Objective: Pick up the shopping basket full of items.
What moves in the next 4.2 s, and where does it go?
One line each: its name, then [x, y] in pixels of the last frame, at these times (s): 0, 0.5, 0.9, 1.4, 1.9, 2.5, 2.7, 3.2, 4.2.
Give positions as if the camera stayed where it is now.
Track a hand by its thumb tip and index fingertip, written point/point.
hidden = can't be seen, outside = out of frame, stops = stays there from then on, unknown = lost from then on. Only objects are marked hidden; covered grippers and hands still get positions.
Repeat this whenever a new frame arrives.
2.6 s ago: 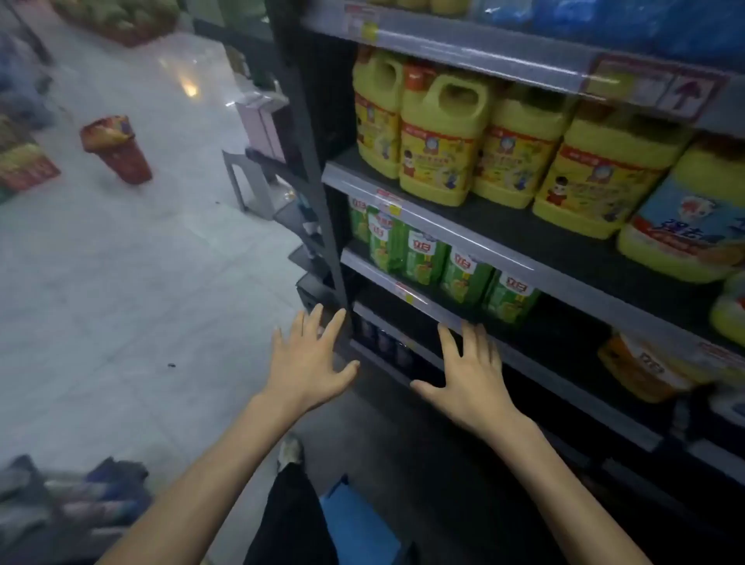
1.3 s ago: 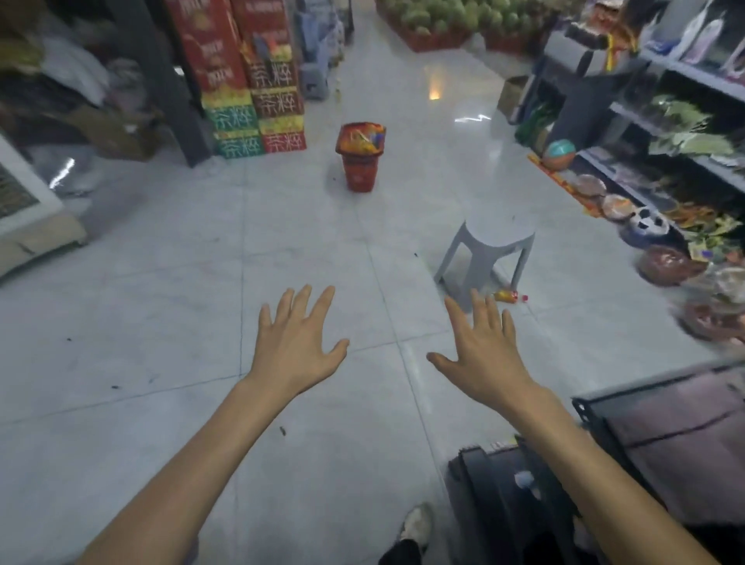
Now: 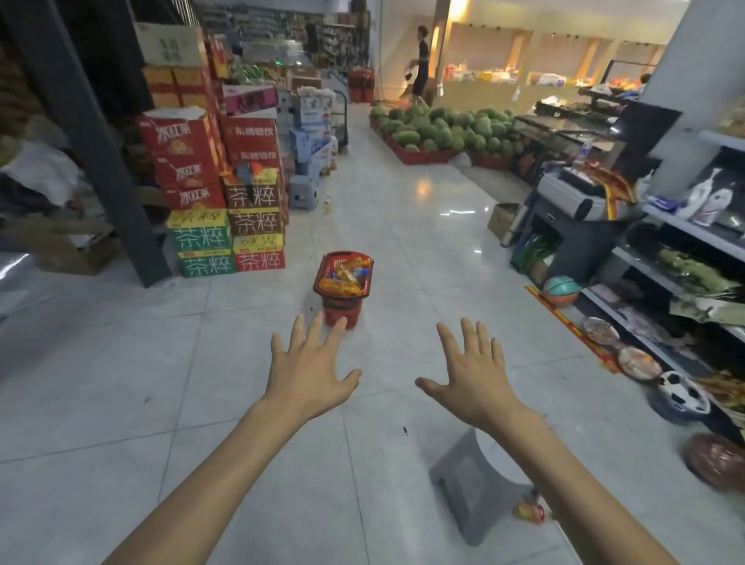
left hand: [359, 367]/[341, 314] [405, 237]/[389, 207] [401, 197]/[388, 175] [398, 171]/[388, 154] [401, 165]/[391, 152] [358, 163]/[344, 155] [347, 166]/[331, 163] [341, 197]/[324, 200] [331, 272]/[331, 285]
right hand: [418, 372]/[445, 319] [439, 244]/[457, 213] [427, 205]/[438, 180] [425, 175]/[435, 158] [424, 167]/[427, 153] [376, 157]/[371, 145] [362, 158]/[354, 148] [345, 183]/[330, 180] [345, 249]/[340, 245]

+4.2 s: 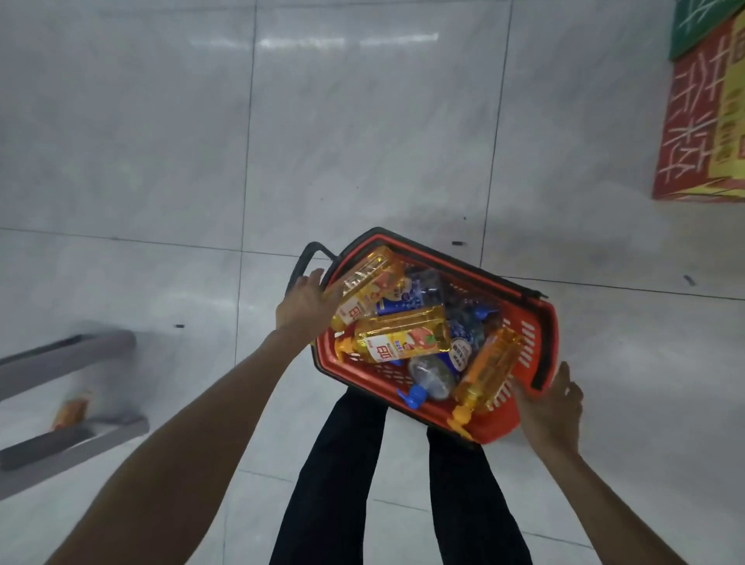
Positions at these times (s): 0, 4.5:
red shopping basket: [433, 338] outside
left hand: [347, 279]/[323, 271] outside
right hand: [511, 374]/[560, 365] outside

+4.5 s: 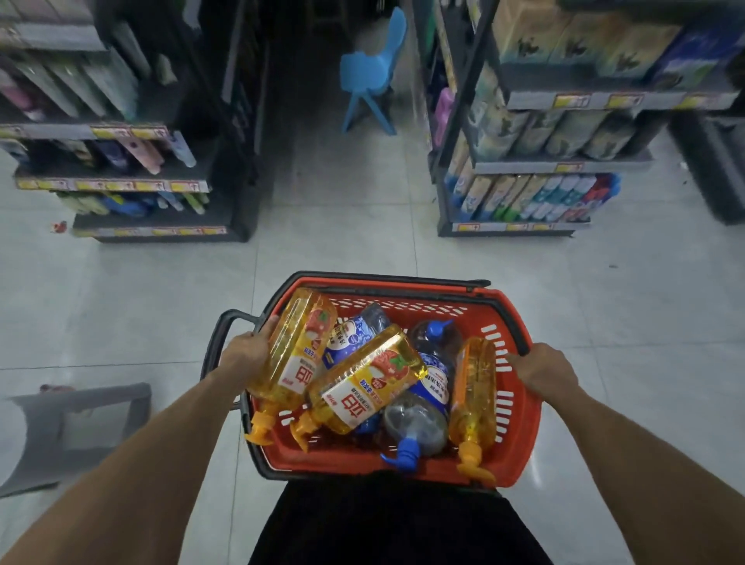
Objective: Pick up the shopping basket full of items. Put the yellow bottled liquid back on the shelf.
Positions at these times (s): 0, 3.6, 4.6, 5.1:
red shopping basket: [390, 379] [315, 146] stops
left hand: [274, 314]/[271, 338] [341, 170]/[350, 171] [302, 107]/[300, 126] [286, 110]/[279, 124]
right hand: [497, 344]/[514, 362] [267, 128]/[266, 130] [292, 100]/[275, 109] [286, 111]/[277, 120]

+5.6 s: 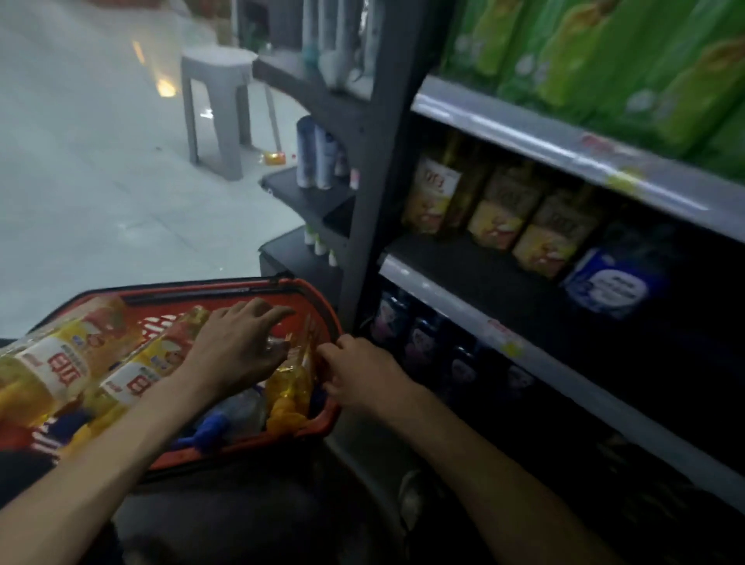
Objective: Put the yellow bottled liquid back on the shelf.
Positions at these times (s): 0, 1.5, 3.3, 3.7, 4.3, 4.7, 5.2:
yellow dish soap pump bottle: [291, 382] [294, 392] [315, 302] [333, 289] [339, 304] [372, 297] [417, 276]
left hand: [292, 348]/[292, 316] [322, 374]/[288, 351] [280, 280]/[295, 305] [369, 318]/[335, 278] [362, 309]/[338, 277] [394, 313]/[379, 274] [427, 311]/[433, 262]
right hand: [325, 378]/[323, 353] [334, 390]/[329, 375] [311, 347]/[336, 303] [333, 324]/[353, 299] [350, 350]/[370, 292] [384, 339]/[389, 279] [413, 315]/[426, 273]

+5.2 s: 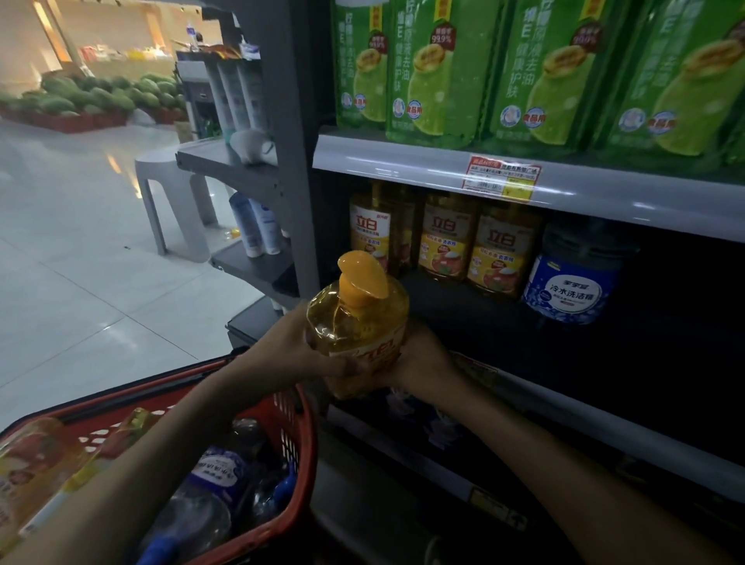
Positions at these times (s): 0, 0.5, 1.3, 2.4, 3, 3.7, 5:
yellow dish soap pump bottle: [359, 326] [413, 269] [427, 242] [428, 248] stops
yellow dish soap pump bottle: [87, 472] [87, 472] [87, 472] [87, 472] [87, 472] [106, 500] [297, 364]
left hand: [360, 366]/[361, 311] [403, 289]/[388, 274] [414, 256]/[403, 245] [342, 321]/[333, 277] [155, 505]/[161, 448] [153, 483]/[119, 452] [277, 384]/[240, 324]
right hand: [361, 370]/[368, 321] [389, 306]/[425, 271] [414, 271]/[448, 254] [364, 331]/[392, 273] [225, 486]/[212, 410] [236, 492]/[216, 422] [301, 410]/[324, 367]

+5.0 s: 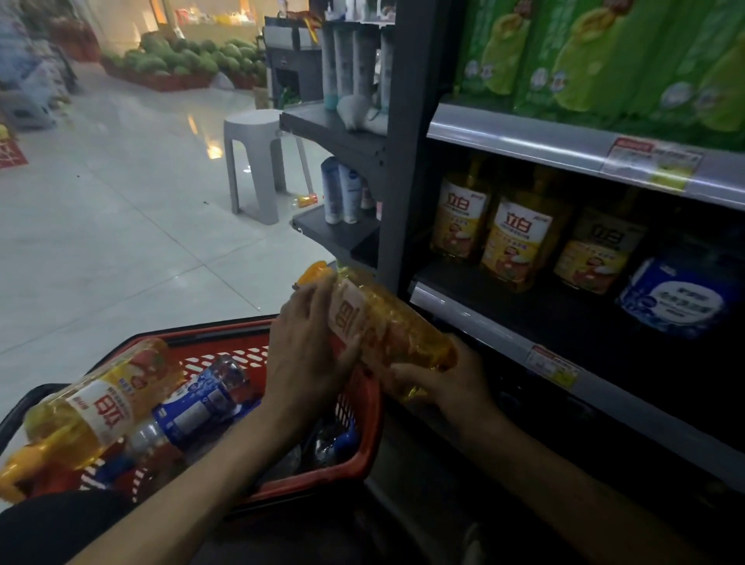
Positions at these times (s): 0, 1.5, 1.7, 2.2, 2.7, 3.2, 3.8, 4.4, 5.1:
yellow dish soap pump bottle: [382, 328] [598, 294] [592, 289] [589, 267] [568, 258] [566, 267] [566, 267] hidden hidden
yellow dish soap pump bottle: [99, 405] [99, 405] [99, 405] [99, 405] [99, 405] [99, 405] [99, 405] [93, 395] [163, 368]
left hand: [368, 342]/[343, 280] [588, 316]/[583, 256] [588, 309]/[573, 274] [587, 279]/[582, 254] [575, 281]/[571, 255] [524, 303]/[523, 269] [256, 405]/[253, 366] [154, 405]/[102, 344] [168, 386]/[174, 328]
right hand: [390, 369]/[414, 334] [559, 322]/[581, 310] [568, 306]/[601, 303] [581, 294]/[621, 290] [580, 295]/[612, 277] [546, 307]/[574, 275] [324, 394]/[317, 338] [266, 411]/[252, 359] [254, 394]/[251, 317]

